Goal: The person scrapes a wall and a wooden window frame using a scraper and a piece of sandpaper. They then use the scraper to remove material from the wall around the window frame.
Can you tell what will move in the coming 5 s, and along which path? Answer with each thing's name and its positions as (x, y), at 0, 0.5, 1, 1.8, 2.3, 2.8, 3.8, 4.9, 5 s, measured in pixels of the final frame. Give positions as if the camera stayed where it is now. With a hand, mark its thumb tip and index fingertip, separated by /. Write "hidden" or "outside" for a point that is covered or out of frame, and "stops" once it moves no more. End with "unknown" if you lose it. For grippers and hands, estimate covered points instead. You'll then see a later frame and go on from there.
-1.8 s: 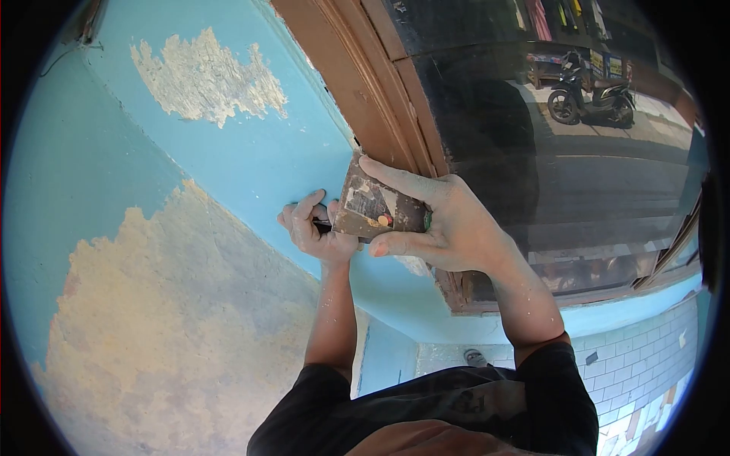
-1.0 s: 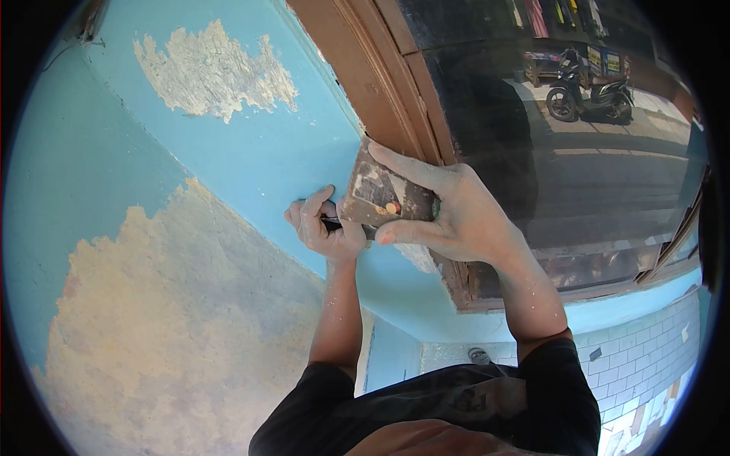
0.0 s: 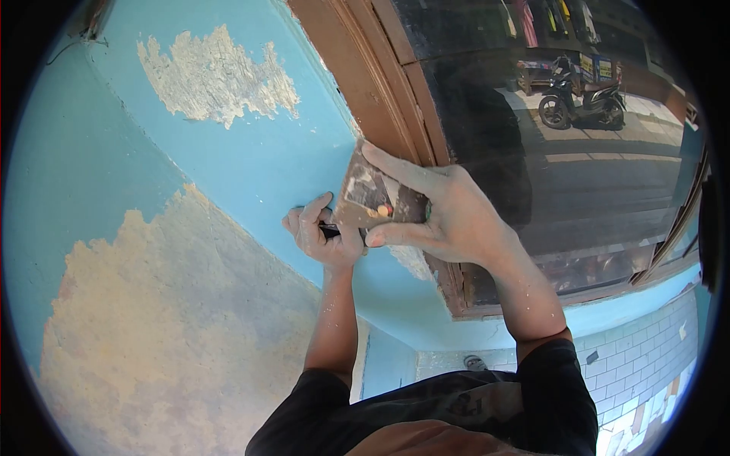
wide rusty metal scraper: (378, 195) (365, 172) (348, 148) (349, 151) (307, 82) (324, 114) (292, 57) (332, 100) (335, 107)
dark folded sandpaper: (334, 230) (359, 235) (361, 236) (357, 236) (358, 237) (364, 237) (375, 234) (374, 250) (374, 249)
right hand: (373, 246)/(372, 147) (359, 231)/(365, 127) (344, 215)/(365, 116) (335, 209)/(359, 115) (293, 136)/(328, 45) (297, 175)/(337, 79) (266, 115)/(306, 19) (313, 149)/(342, 79) (317, 155)/(343, 83)

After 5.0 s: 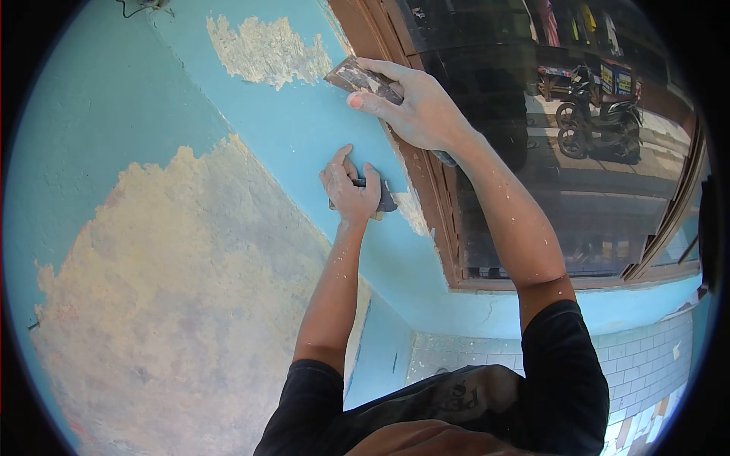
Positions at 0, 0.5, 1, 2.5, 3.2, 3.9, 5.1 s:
wide rusty metal scraper: (359, 80) (350, 71) (345, 69) (322, 28) (315, 20) (318, 13) (347, 82)
dark folded sandpaper: (381, 196) (381, 197) (382, 198) (380, 198) (381, 199) (381, 199) (390, 258)
left hand: (365, 167)/(349, 147) (365, 168)/(349, 148) (365, 169)/(348, 148) (365, 168)/(348, 147) (366, 169)/(349, 148) (365, 168)/(349, 145) (383, 226)/(364, 198)
right hand: (346, 106)/(366, 66) (334, 100)/(362, 50) (331, 99)/(357, 50) (302, 57)/(334, 17) (291, 45)/(326, 9) (297, 38)/(331, 3) (327, 112)/(359, 61)

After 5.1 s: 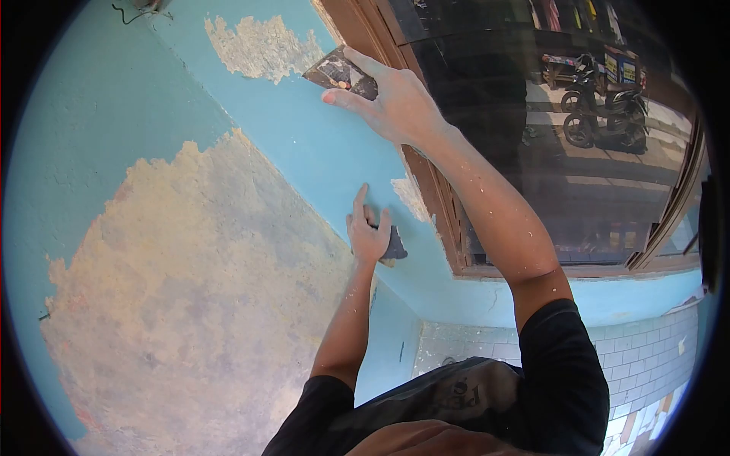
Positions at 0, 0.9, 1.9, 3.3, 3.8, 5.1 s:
wide rusty metal scraper: (340, 74) (361, 104) (379, 135) (369, 122) stops
dark folded sandpaper: (391, 244) (383, 397) (386, 391) (393, 405) (396, 392) (399, 354)
left hand: (384, 213)/(364, 186) (380, 377)/(379, 379) (378, 379)/(382, 384) (382, 393)/(386, 396) (385, 380)/(389, 382) (384, 336)/(389, 339)
right hand: (321, 103)/(352, 53) (348, 130)/(371, 86) (369, 165)/(383, 119) (363, 147)/(372, 98) (368, 156)/(374, 102) (371, 155)/(377, 98)

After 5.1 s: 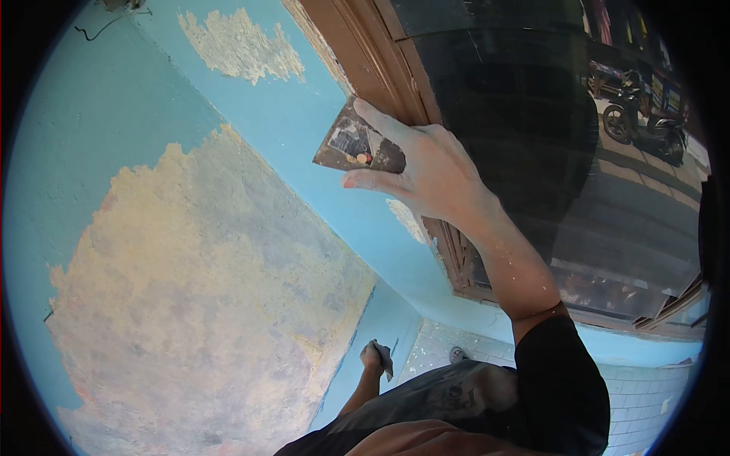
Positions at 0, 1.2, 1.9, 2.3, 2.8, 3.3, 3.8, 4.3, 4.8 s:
wide rusty metal scraper: (357, 144) (438, 295) (474, 265) (368, 175) (363, 168) stops
dark folded sandpaper: (384, 359) (367, 308) (415, 237) (408, 263) (416, 271) (409, 279) (413, 282) (408, 287) (411, 288)
left hand: (373, 338)/(377, 341) (350, 272)/(343, 262) (402, 196)/(370, 163) (407, 226)/(380, 196) (418, 231)/(389, 199) (415, 242)/(385, 205) (420, 243)/(389, 208) (417, 252)/(388, 212) (422, 251)/(389, 211)
right hand: (344, 188)/(367, 107) (428, 317)/(436, 275) (461, 288)/(478, 239) (361, 215)/(376, 128) (355, 206)/(369, 119) (352, 205)/(377, 123) (355, 208)/(369, 131) (351, 207)/(371, 128) (355, 202)/(372, 125)

